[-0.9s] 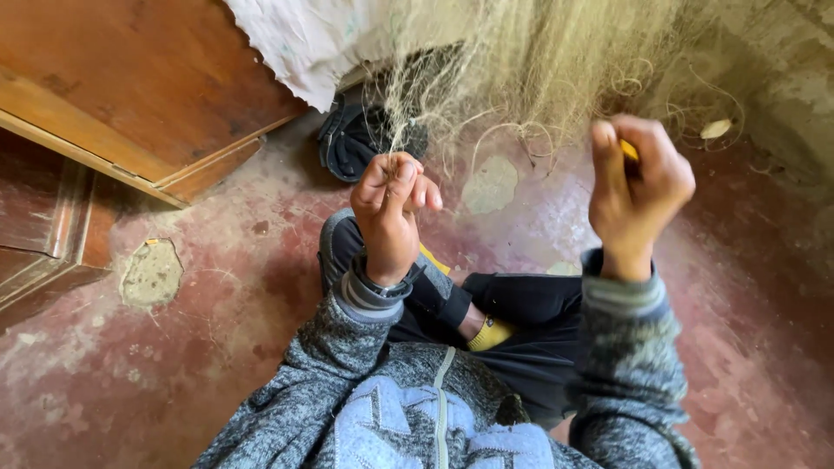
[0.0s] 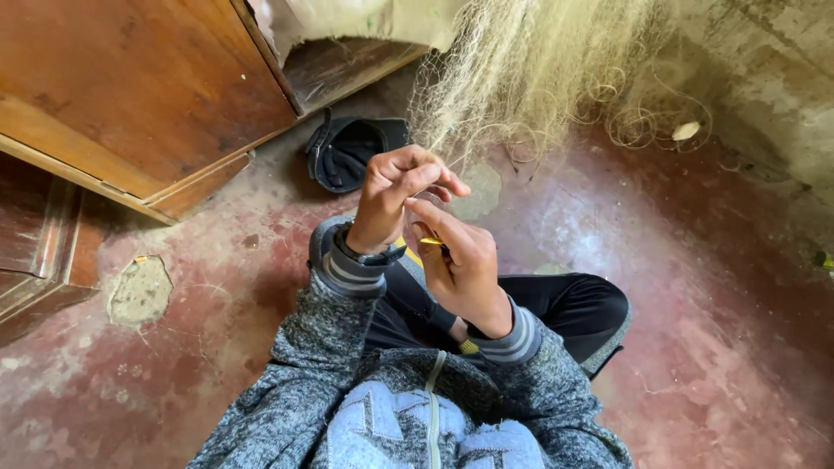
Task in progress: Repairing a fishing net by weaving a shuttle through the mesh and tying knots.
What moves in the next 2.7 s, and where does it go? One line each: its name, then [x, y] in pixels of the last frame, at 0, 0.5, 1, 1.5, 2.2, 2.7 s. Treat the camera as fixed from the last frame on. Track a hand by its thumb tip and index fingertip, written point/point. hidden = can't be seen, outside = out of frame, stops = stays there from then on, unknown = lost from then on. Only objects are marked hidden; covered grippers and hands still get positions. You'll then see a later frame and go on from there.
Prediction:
yellow netting shuttle: [433, 242] [426, 249] [494, 177] [471, 167] [469, 184] [496, 187]
pale fishing net: [521, 72] [529, 75] [525, 84] [523, 90] [518, 88] [521, 99]
right hand: [425, 230]/[410, 209] [428, 236]/[405, 220] [492, 179]/[492, 179] [477, 168]/[472, 161] [476, 180]/[466, 179] [500, 190]/[483, 175]

